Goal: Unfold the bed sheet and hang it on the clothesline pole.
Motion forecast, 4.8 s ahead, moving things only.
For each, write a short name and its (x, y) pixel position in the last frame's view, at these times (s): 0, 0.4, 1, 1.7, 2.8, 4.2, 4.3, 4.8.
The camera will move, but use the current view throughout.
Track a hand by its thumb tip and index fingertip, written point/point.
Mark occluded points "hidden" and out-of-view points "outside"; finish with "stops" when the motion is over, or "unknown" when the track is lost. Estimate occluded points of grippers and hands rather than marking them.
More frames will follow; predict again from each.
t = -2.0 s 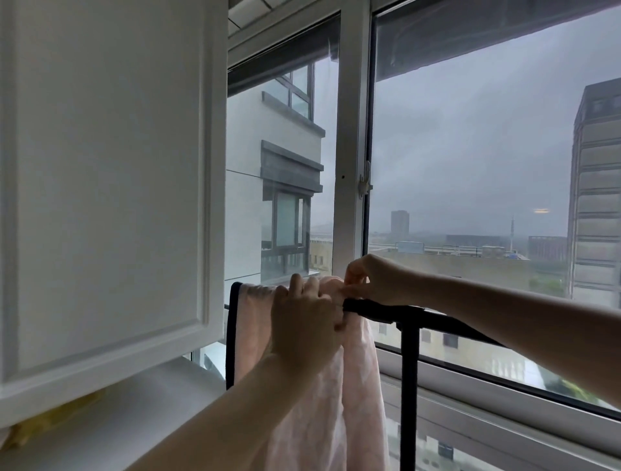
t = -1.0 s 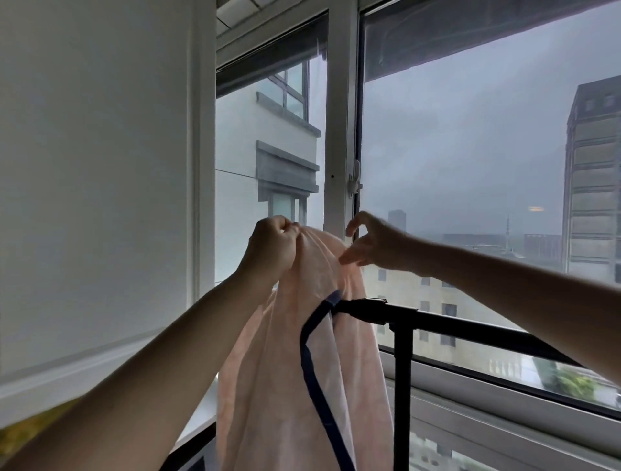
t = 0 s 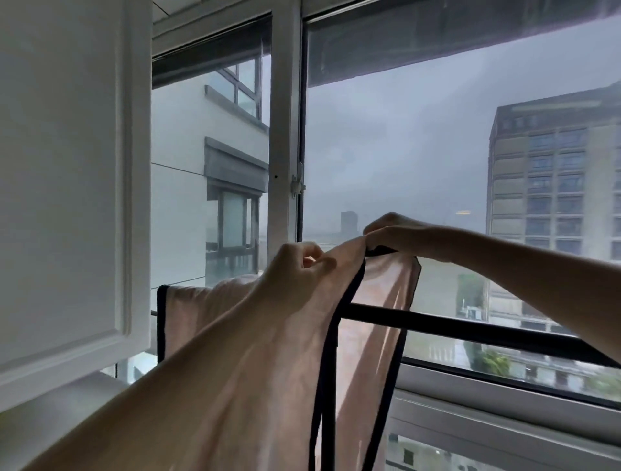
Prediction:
pink bed sheet with dark trim: (291, 364) (320, 399) (316, 441) (266, 432) (264, 412) (282, 405) (282, 410) (274, 425)
left hand: (336, 253)/(332, 265) (416, 304)/(413, 312) (426, 381)/(412, 380) (319, 324)/(323, 325) (216, 281)/(233, 295) (224, 292)/(230, 301) (227, 291)/(228, 303) (245, 302)/(254, 290)

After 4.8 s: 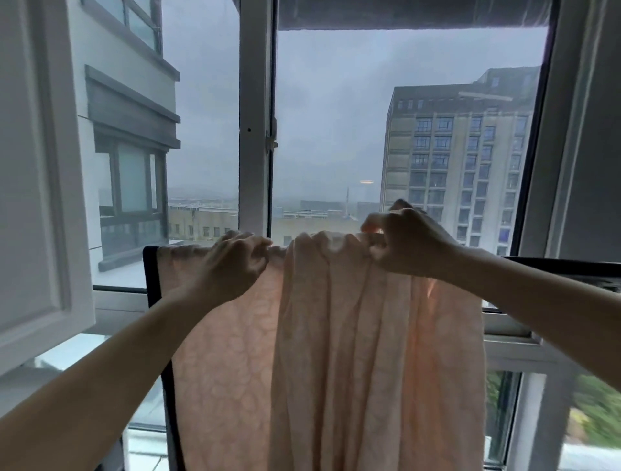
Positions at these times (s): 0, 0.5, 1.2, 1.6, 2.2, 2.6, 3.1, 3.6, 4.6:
pink bed sheet with dark trim: (322, 354) (322, 355) (339, 350) (346, 355) (338, 358) (334, 356) (352, 356) (346, 354) (422, 358)
left hand: (268, 255)/(271, 244) (288, 254)/(286, 251) (289, 247)/(289, 248) (290, 246)/(290, 249) (300, 245)/(303, 242) (309, 248)/(310, 244) (281, 241)/(284, 240) (350, 250)/(347, 246) (410, 249)/(407, 249)
right hand: (364, 238)/(361, 230) (357, 234)/(351, 241) (319, 245)/(326, 232) (332, 235)/(343, 249) (399, 234)/(395, 231) (334, 247)/(338, 247) (423, 236)/(428, 251) (391, 243)/(393, 247) (466, 242)/(468, 247)

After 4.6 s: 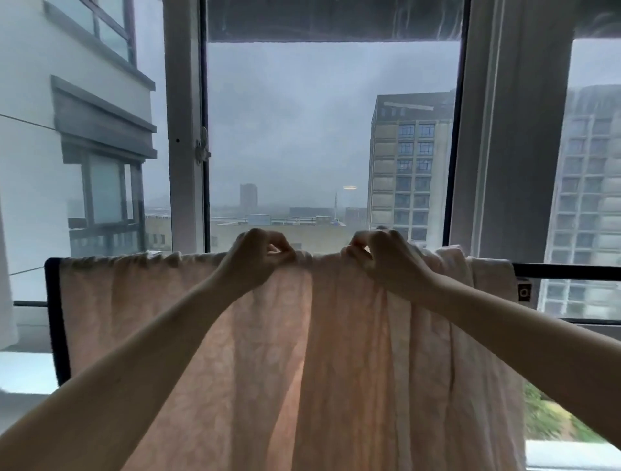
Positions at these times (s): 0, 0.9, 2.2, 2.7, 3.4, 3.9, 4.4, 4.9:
pink bed sheet with dark trim: (301, 361) (295, 364) (312, 371) (306, 364) (305, 366) (332, 372) (382, 372) (404, 381)
left hand: (297, 255)/(294, 255) (313, 252)/(315, 253) (336, 252)/(333, 251) (324, 245)/(325, 255) (296, 252)/(298, 256) (350, 256)/(353, 254) (432, 259)/(433, 261) (459, 260)/(454, 257)
right hand: (346, 247)/(353, 252) (378, 250)/(382, 255) (441, 247)/(440, 251) (359, 255)/(365, 259) (418, 258)/(422, 266) (470, 261)/(466, 258) (482, 268)/(471, 254) (506, 266)/(508, 260)

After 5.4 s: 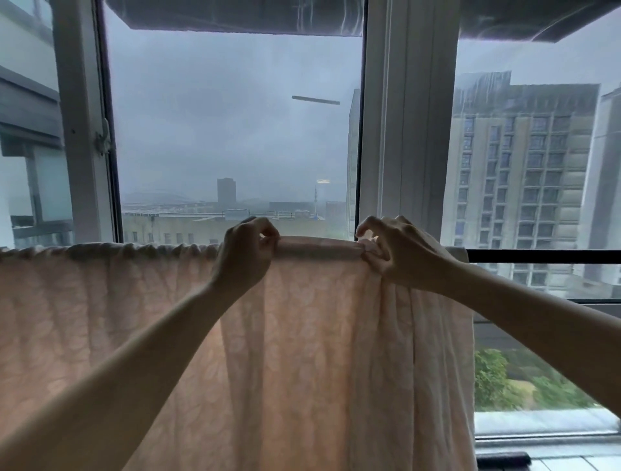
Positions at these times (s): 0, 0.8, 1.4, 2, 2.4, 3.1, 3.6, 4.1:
pink bed sheet with dark trim: (243, 357) (254, 353) (274, 351) (348, 364) (345, 365) (373, 358) (369, 355) (418, 349)
left hand: (268, 239)/(277, 238) (301, 239)/(306, 243) (340, 242)/(343, 244) (351, 249)/(358, 246) (346, 247)/(353, 247) (373, 248)/(371, 248) (391, 241)/(391, 240) (476, 250)/(469, 247)
right hand: (361, 255)/(357, 234) (398, 242)/(381, 236) (394, 241)/(396, 246) (483, 237)/(475, 239) (441, 241)/(446, 249) (431, 249)/(429, 247) (479, 238)/(474, 241) (535, 252)/(527, 241)

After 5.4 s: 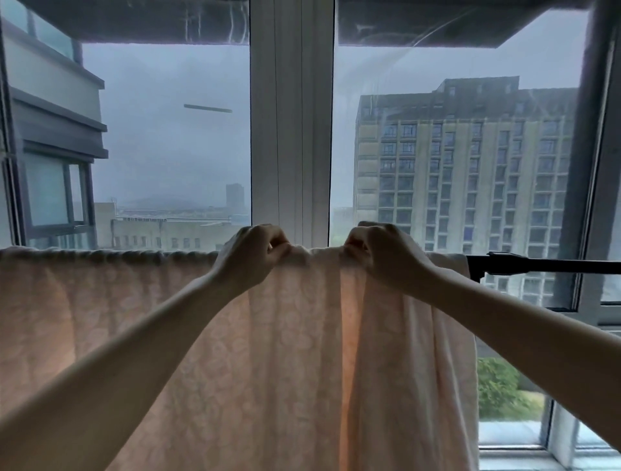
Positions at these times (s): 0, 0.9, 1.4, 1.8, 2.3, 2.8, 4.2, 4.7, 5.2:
pink bed sheet with dark trim: (243, 361) (265, 361) (286, 355) (313, 366) (347, 378) (347, 368) (400, 357) (399, 350) (405, 360)
left hand: (288, 243)/(287, 247) (308, 243)/(309, 248) (393, 255)/(386, 250) (394, 242)/(389, 245) (383, 243)/(382, 249) (390, 245)/(386, 252) (442, 245)/(445, 249) (436, 246)/(445, 253) (472, 238)/(468, 244)
right hand: (344, 246)/(348, 250) (436, 247)/(431, 253) (424, 248)/(421, 243) (450, 236)/(456, 247) (515, 231)/(517, 238) (455, 237)/(455, 245) (564, 240)/(565, 237) (521, 227)/(524, 233) (558, 251)/(555, 247)

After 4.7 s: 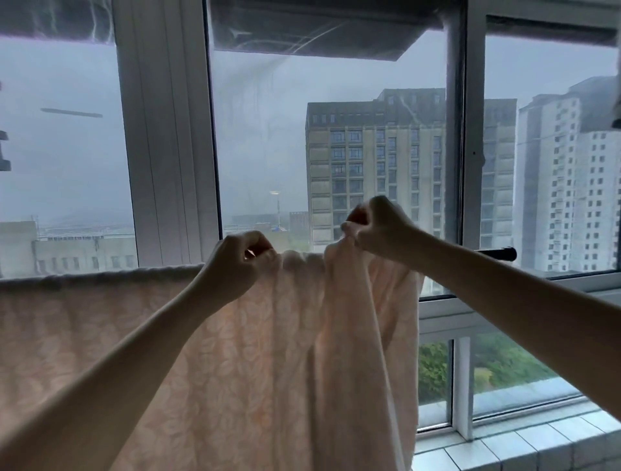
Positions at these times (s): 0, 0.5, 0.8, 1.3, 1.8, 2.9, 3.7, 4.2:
pink bed sheet with dark trim: (218, 367) (228, 376) (248, 373) (272, 378) (266, 379) (273, 391) (251, 381) (236, 387)
left hand: (271, 252)/(276, 259) (301, 242)/(300, 248) (322, 246)/(315, 260) (346, 256)/(338, 255) (305, 235)/(315, 243) (289, 267)/(297, 267) (232, 240)/(240, 242) (240, 271)/(237, 264)
right hand: (342, 228)/(347, 233) (384, 248)/(384, 244) (388, 244)/(391, 255) (421, 230)/(419, 240) (441, 232)/(436, 240) (416, 248)/(408, 252) (383, 226)/(379, 229) (334, 258)/(335, 247)

